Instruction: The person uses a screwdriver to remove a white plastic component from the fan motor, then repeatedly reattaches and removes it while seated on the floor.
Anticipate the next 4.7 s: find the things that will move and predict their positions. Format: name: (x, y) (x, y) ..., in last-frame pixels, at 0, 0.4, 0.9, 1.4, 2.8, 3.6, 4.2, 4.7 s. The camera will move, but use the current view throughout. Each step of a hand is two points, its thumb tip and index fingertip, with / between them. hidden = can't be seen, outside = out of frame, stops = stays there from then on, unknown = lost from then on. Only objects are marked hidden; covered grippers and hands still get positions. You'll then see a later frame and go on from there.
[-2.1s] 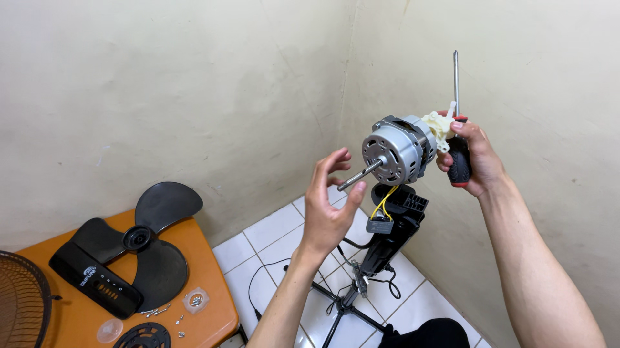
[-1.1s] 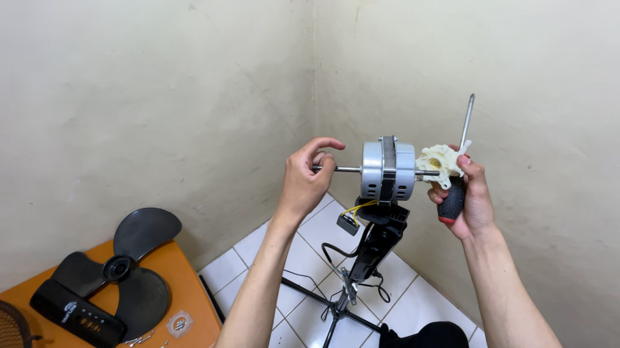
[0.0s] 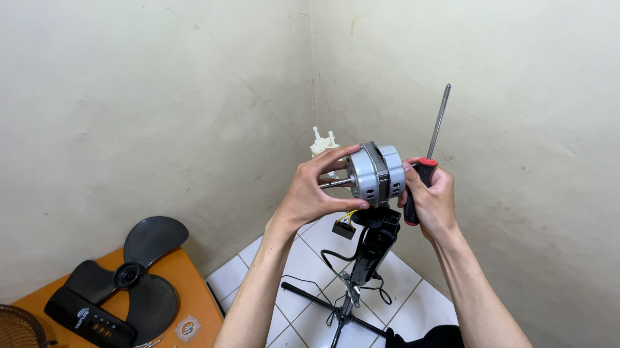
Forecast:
red and black screwdriver: (427, 164) (430, 166) (463, 163) (471, 149) (208, 204) (240, 204) (228, 239) (222, 231)
silver fan motor: (375, 174) (378, 174) (367, 170) (357, 177) (387, 121) (403, 126) (407, 136) (409, 145)
left hand: (365, 208)/(360, 146) (367, 203)/(363, 148) (341, 176)/(336, 135) (363, 217)/(326, 153) (392, 174)/(378, 160) (405, 176)/(388, 160) stops
right hand: (404, 164)/(398, 168) (411, 162)/(402, 166) (455, 149)/(438, 157) (491, 132)/(446, 150) (225, 226)/(223, 196) (249, 225)/(250, 199) (249, 223)/(252, 204) (242, 232)/(246, 209)

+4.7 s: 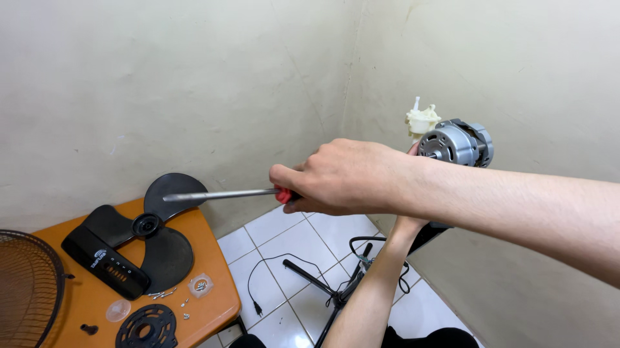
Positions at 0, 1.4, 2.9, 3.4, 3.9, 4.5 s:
red and black screwdriver: (283, 194) (571, 202) (590, 208) (605, 196) (550, 183) (446, 153)
white plastic gearbox: (422, 120) (422, 120) (422, 120) (422, 120) (422, 120) (450, 125)
silver fan motor: (455, 145) (421, 161) (414, 161) (408, 159) (406, 156) (405, 165)
left hand: (450, 177)/(429, 155) (416, 174)/(411, 142) (410, 176)/(404, 149) (405, 175)/(403, 154) (405, 173)/(401, 150) (398, 179)/(404, 170)
right hand: (303, 199)/(308, 177) (576, 194)/(558, 187) (577, 190)/(561, 187) (618, 186)/(581, 179) (548, 178)/(531, 179) (449, 131)/(432, 139)

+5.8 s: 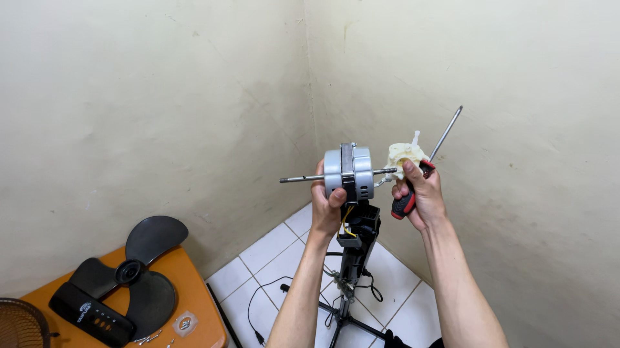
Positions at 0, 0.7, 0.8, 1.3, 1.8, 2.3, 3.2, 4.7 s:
red and black screwdriver: (426, 169) (423, 177) (418, 180) (415, 172) (410, 186) (407, 190) (414, 182) (443, 189)
white plastic gearbox: (406, 159) (386, 162) (385, 162) (385, 171) (377, 175) (374, 178) (379, 170) (418, 173)
silver fan motor: (349, 174) (349, 171) (348, 171) (347, 173) (337, 178) (339, 178) (337, 174) (375, 172)
left hand: (341, 193)/(340, 156) (346, 190)/(337, 153) (344, 190)/(337, 153) (338, 192)/(343, 159) (327, 197)/(348, 185) (328, 195)/(350, 185) (292, 179)/(308, 154) (346, 164)/(354, 163)
right hand: (410, 161)/(404, 158) (401, 170)/(394, 150) (399, 172)/(398, 147) (382, 187)/(391, 168) (375, 192)/(387, 172) (372, 199)/(380, 175) (376, 189)/(387, 158) (405, 192)/(417, 167)

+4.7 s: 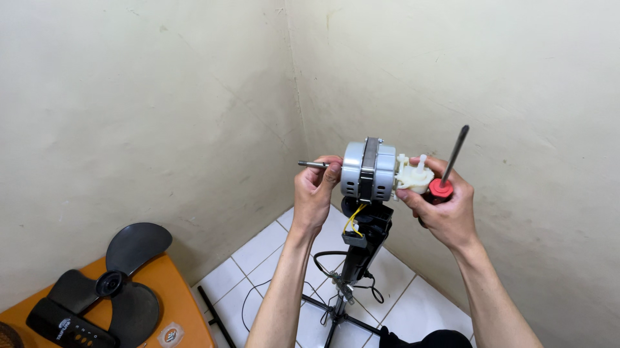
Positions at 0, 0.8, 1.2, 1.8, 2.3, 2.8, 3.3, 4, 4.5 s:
red and black screwdriver: (441, 188) (419, 191) (426, 194) (425, 206) (424, 198) (421, 186) (421, 183) (409, 199) (398, 204)
white plastic gearbox: (414, 176) (388, 184) (392, 182) (392, 189) (390, 186) (390, 177) (388, 176) (383, 183) (373, 184)
silver fan motor: (368, 171) (343, 177) (347, 175) (344, 182) (344, 179) (342, 175) (340, 172) (339, 172) (336, 166)
left hand: (337, 164)/(345, 162) (272, 167)/(295, 166) (276, 165)/(297, 166) (277, 166)/(299, 169) (276, 165)/(297, 168) (290, 166)/(270, 150) (348, 182)/(309, 144) (339, 183)/(313, 142) (325, 174)/(317, 132)
right hand: (400, 192)/(413, 163) (380, 201)/(389, 169) (384, 201)/(400, 162) (381, 210)/(398, 172) (379, 205)/(396, 166) (388, 201)/(389, 156) (382, 196)/(386, 161) (368, 203)/(389, 162) (354, 201)/(386, 168)

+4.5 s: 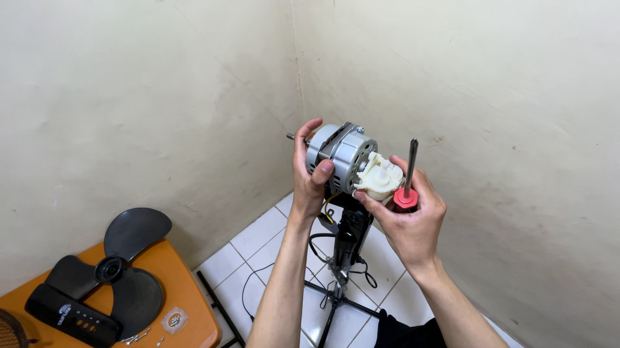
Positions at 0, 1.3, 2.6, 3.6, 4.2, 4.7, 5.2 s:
red and black screwdriver: (406, 197) (409, 183) (407, 179) (408, 198) (431, 190) (446, 202) (453, 201)
white plastic gearbox: (380, 176) (365, 175) (357, 181) (378, 176) (390, 179) (403, 191) (413, 193)
silver fan motor: (340, 157) (327, 156) (338, 151) (346, 152) (355, 154) (361, 163) (369, 168)
left hand: (330, 166)/(319, 121) (319, 166)/(290, 134) (341, 194)/(319, 123) (367, 200)/(320, 129) (366, 178)/(326, 133) (371, 192)/(335, 139) (380, 198)/(344, 140)
right hand: (359, 194)/(393, 159) (362, 196)/(377, 164) (370, 193)/(373, 152) (369, 195)/(389, 157) (381, 196)/(399, 176) (394, 207)/(404, 184) (406, 208)/(422, 193)

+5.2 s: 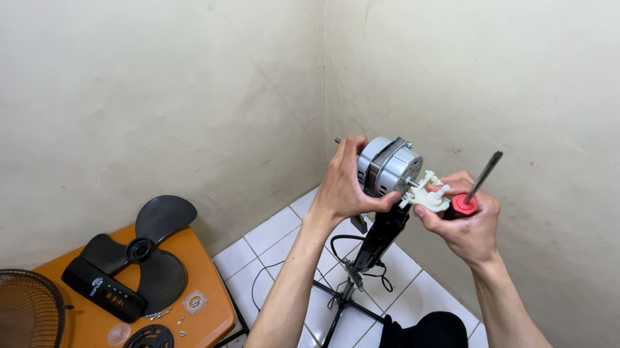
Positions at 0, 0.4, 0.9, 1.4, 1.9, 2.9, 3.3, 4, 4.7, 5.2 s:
red and black screwdriver: (465, 203) (467, 194) (453, 195) (427, 211) (425, 220) (410, 221) (412, 209) (419, 188) (429, 182) (413, 183)
white plastic gearbox: (427, 194) (435, 195) (421, 190) (396, 200) (383, 197) (380, 197) (384, 198) (394, 177) (401, 175) (387, 178)
silver fan motor: (388, 168) (381, 181) (377, 175) (369, 168) (362, 164) (362, 165) (364, 167) (353, 167) (350, 174) (344, 179)
left hand: (397, 196)/(368, 142) (401, 210)/(364, 151) (395, 202)/(358, 147) (389, 189)/(357, 140) (373, 199)/(354, 138) (361, 199)/(351, 134) (366, 202)/(352, 138) (323, 169)/(332, 147) (329, 176)/(315, 175) (325, 188)/(309, 182)
right hand: (420, 208)/(436, 194) (434, 213)/(425, 176) (412, 205)/(420, 172) (379, 223)/(404, 184) (385, 213)/(397, 192) (377, 218)/(380, 206) (383, 217)/(381, 214) (383, 197)/(391, 165) (395, 193)/(396, 165) (379, 199)/(383, 166)

